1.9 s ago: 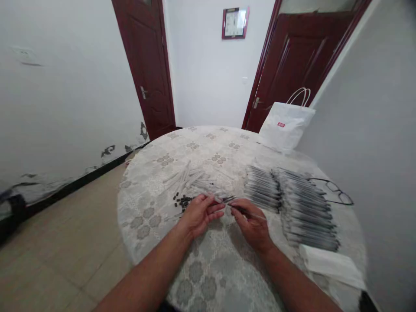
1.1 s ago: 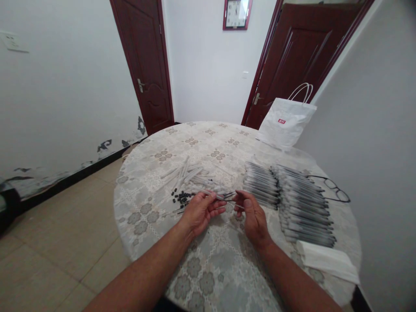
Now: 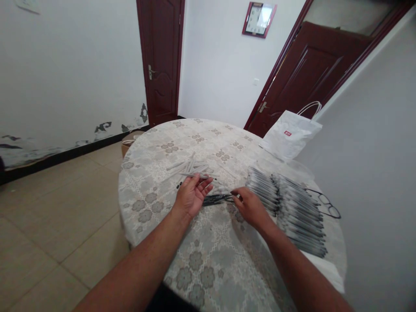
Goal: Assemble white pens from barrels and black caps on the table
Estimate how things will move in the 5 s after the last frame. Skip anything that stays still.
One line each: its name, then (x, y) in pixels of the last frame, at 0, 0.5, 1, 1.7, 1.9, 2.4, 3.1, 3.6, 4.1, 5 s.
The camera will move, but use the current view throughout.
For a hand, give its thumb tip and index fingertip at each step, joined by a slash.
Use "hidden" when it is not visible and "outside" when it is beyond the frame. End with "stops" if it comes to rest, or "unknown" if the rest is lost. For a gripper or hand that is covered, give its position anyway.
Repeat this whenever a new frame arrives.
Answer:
translucent white pen barrel: (197, 178) (197, 178) (193, 175) (178, 171) (176, 172) (186, 172) (213, 185) stops
small black pen tip cap: hidden hidden hidden hidden hidden (208, 181) (229, 193) stops
left hand: (201, 173)/(199, 176) (200, 172)/(198, 176) (196, 170)/(194, 176) (180, 165)/(181, 172) (178, 165)/(180, 172) (191, 168)/(190, 173) (216, 182)/(211, 183) (216, 182)/(211, 183) (219, 185)/(214, 185) (222, 188)/(217, 187)
right hand: (234, 197)/(230, 194) (231, 190)/(227, 185) (228, 191)/(224, 186) (205, 192)/(203, 191) (200, 189)/(199, 191) (208, 182)/(208, 182) (231, 194)/(231, 192) (230, 192)/(229, 189) (226, 194)/(227, 191) (227, 194)/(224, 193)

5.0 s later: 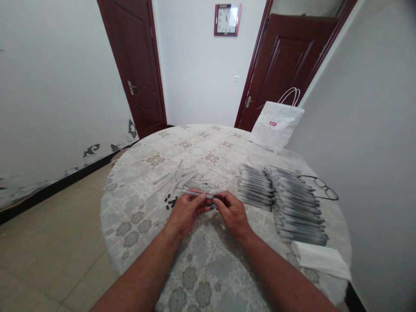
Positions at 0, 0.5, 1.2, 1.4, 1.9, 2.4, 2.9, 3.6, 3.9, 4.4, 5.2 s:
translucent white pen barrel: (200, 194) (199, 195) (201, 195) (199, 195) (200, 194) (199, 195) (199, 195) (223, 186) (225, 184) (223, 188) (215, 193)
left hand: (207, 194)/(204, 194) (208, 195)/(204, 195) (210, 197)/(205, 195) (208, 195)/(204, 194) (208, 196)/(204, 194) (210, 198)/(206, 196) (212, 199)/(209, 201) (197, 200)/(201, 195) (210, 195)/(213, 190) (207, 188)/(208, 186) (197, 189)/(200, 188)
right hand: (215, 200)/(213, 199) (215, 203)/(214, 201) (220, 199)/(218, 210) (216, 203)/(216, 200) (216, 202)/(215, 204) (218, 202)/(216, 204) (215, 205)/(214, 206) (235, 189)/(237, 187) (237, 189)/(240, 186) (241, 189)/(242, 186) (231, 194)/(233, 192)

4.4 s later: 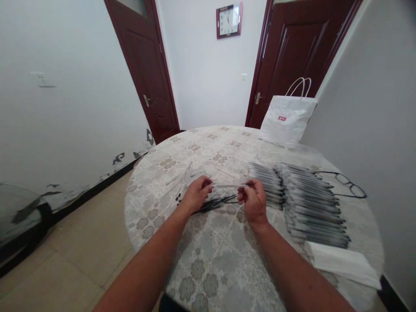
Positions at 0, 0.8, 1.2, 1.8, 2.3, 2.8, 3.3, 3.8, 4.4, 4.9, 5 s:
translucent white pen barrel: (228, 186) (219, 191) (216, 189) (212, 191) (208, 192) (201, 193) (203, 196) (264, 175) hidden hidden hidden
bunch of black ink refills: (214, 204) (214, 204) (214, 204) (214, 204) (214, 204) (214, 204) (214, 204) (208, 200) (211, 196) (207, 187) (207, 184)
left hand: (213, 186)/(214, 185) (202, 188)/(206, 187) (198, 186)/(201, 187) (196, 185)/(199, 186) (195, 185)/(197, 187) (194, 183)/(194, 185) (196, 182)/(198, 182) (213, 206)/(216, 191) (207, 205)/(219, 198) (203, 196)/(213, 188) (203, 193)/(212, 185)
right hand: (245, 186)/(247, 184) (235, 191)/(237, 190) (230, 194)/(232, 192) (229, 197)/(228, 195) (220, 203)/(217, 197) (214, 203)/(209, 199) (210, 205)/(210, 210) (264, 179)/(261, 178) (260, 182)/(257, 180) (230, 202)/(230, 201) (228, 201)/(228, 203)

